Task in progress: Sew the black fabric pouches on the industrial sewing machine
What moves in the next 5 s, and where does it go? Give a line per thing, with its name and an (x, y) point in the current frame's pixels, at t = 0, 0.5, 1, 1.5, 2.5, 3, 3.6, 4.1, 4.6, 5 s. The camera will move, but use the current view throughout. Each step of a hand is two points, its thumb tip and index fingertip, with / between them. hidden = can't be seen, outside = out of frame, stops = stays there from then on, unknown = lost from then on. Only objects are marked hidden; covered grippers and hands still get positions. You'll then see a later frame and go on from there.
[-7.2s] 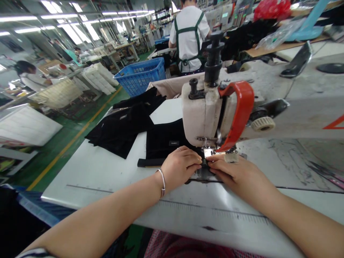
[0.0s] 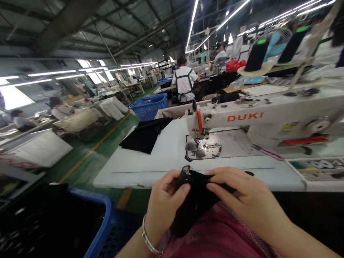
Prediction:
black fabric pouch with small label: (195, 201) (194, 194) (191, 192) (189, 191) (191, 192) (176, 188) (185, 163) (182, 161) (181, 159) (181, 157)
left hand: (189, 184)/(189, 179) (189, 183)/(188, 176) (187, 181)/(188, 179) (190, 186)/(188, 180) (188, 178)/(184, 170) (182, 162)/(180, 155) (196, 145)/(196, 144) (193, 151)/(200, 147) (193, 150)/(200, 146) (199, 162)/(200, 148)
right hand: (213, 185)/(210, 185) (209, 183)/(211, 186) (205, 181)/(206, 184) (206, 187)/(196, 184) (203, 179)/(206, 182) (192, 179)/(181, 178) (204, 156)/(201, 157) (202, 156)/(198, 156) (203, 156)/(199, 156) (213, 156)/(203, 156)

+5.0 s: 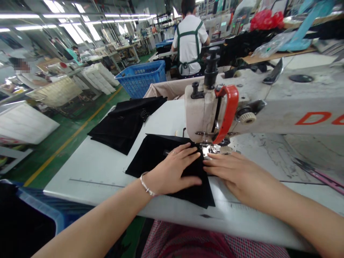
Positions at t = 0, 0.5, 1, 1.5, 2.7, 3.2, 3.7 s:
black fabric pouch with small label: (171, 168) (172, 165) (173, 166) (172, 165) (172, 158) stops
left hand: (199, 181)/(203, 156) (183, 182)/(195, 170) (180, 172)/(189, 161) (197, 194)/(207, 183) (201, 191)/(208, 185) (197, 195)/(207, 192) (199, 195)/(207, 194)
right hand: (224, 174)/(206, 171) (214, 181)/(216, 178) (218, 206)/(211, 213) (215, 210)/(205, 210) (213, 206)/(204, 200) (214, 206)/(205, 203) (215, 203)/(207, 198)

